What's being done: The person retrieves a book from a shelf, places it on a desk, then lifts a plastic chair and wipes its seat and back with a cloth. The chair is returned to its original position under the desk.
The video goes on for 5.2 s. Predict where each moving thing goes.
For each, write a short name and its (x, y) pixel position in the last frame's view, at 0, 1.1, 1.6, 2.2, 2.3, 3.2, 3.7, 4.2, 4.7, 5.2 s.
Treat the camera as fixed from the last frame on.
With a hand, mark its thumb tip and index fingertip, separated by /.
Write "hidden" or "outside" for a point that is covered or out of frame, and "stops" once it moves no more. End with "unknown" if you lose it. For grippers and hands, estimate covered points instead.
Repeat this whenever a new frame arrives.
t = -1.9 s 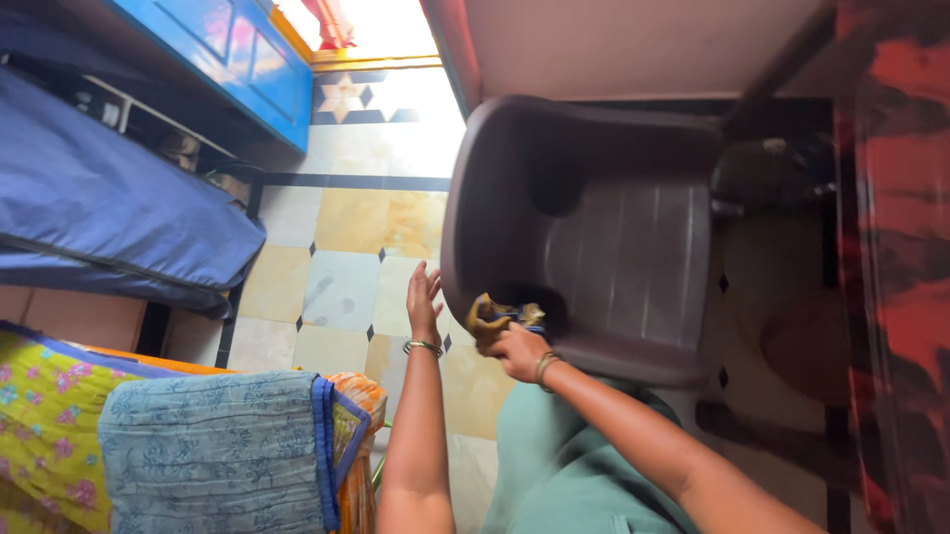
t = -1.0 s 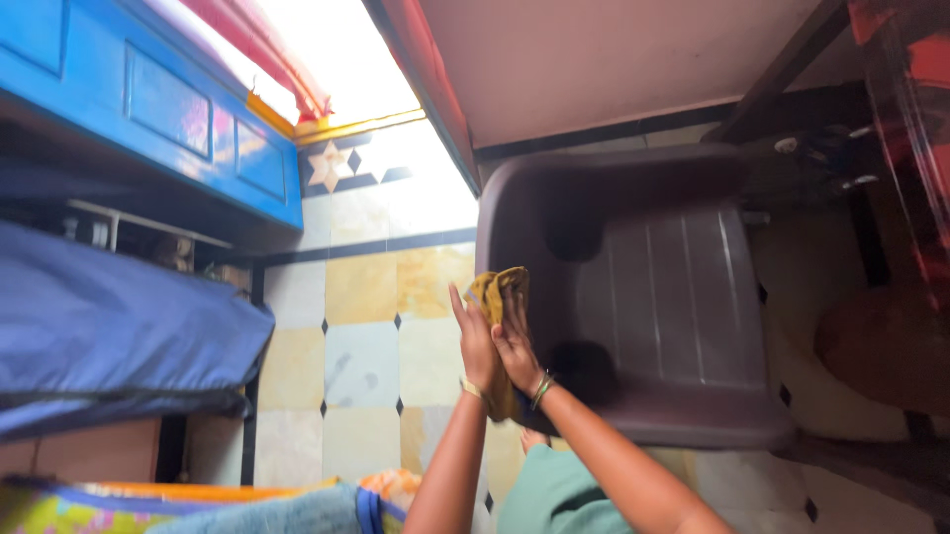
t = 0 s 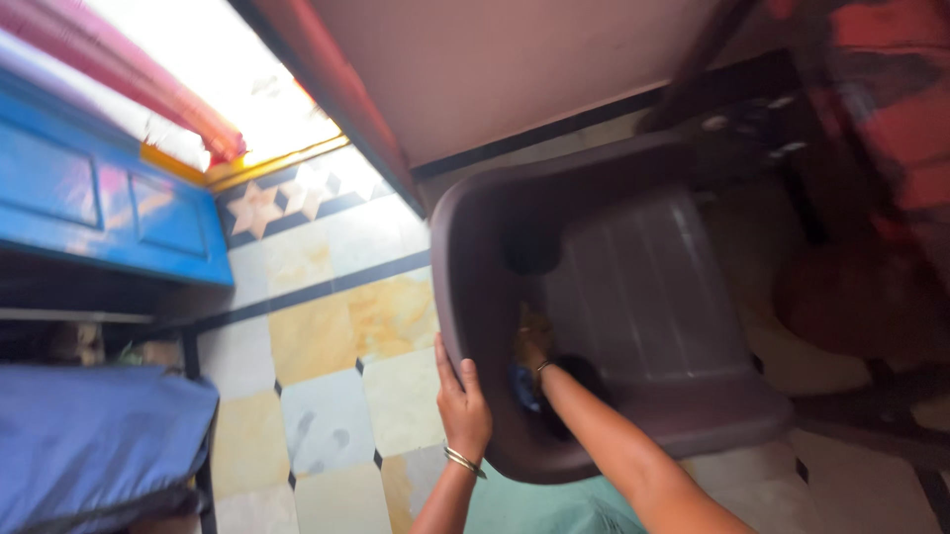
yellow and blue cloth: (530, 356) (737, 401) (480, 333) (463, 198) (475, 182) (669, 197) (551, 277) (705, 341) (536, 299) (564, 411)
dark brown plastic chair: (594, 309) (594, 331) (586, 323) (584, 291) (584, 291) (604, 320) (579, 318) (588, 319) (581, 315) (581, 290)
left hand: (467, 359)/(436, 332) (459, 337)/(435, 317) (468, 354)/(451, 325) (443, 326)/(437, 319) (429, 256)/(425, 243) (534, 191)/(566, 149) (533, 190)/(568, 150) (530, 190)/(565, 153) (542, 191)/(568, 156) (570, 309)/(587, 309)
right hand: (515, 316)/(520, 288) (710, 394)/(725, 383) (495, 357)/(479, 332) (464, 209)/(459, 192) (474, 192)/(468, 179) (677, 205)/(699, 203) (544, 296)/(559, 270) (666, 335)/(704, 342) (546, 296)/(555, 289) (594, 435)/(602, 424)

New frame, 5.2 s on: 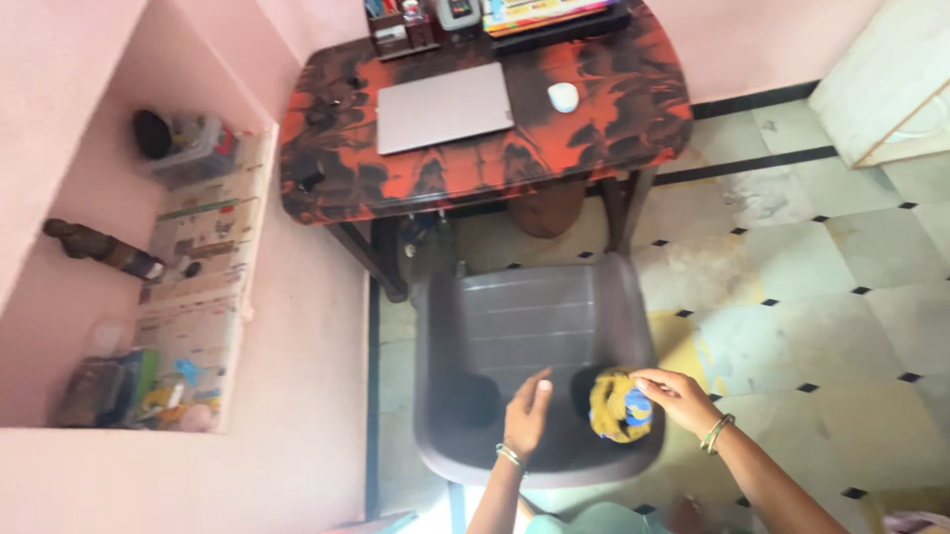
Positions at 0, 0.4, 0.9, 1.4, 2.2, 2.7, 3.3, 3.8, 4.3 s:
yellow and blue cloth: (620, 406) (793, 377) (749, 243) (656, 118) (509, 187) (421, 198) (572, 166) (629, 71) (651, 95)
left hand: (545, 386)/(544, 374) (755, 363)/(734, 351) (674, 255)/(667, 245) (632, 213)/(613, 209) (563, 218)/(561, 217) (509, 231)/(506, 231) (584, 198)/(578, 200) (606, 156)/(599, 163) (581, 116)/(539, 105)
right hand: (638, 386)/(630, 379) (861, 331)/(843, 332) (815, 204)/(808, 194) (661, 104)/(655, 82) (512, 208)/(484, 209) (417, 220)/(390, 209) (590, 173)/(564, 168) (634, 79)/(620, 63) (659, 89)/(639, 82)

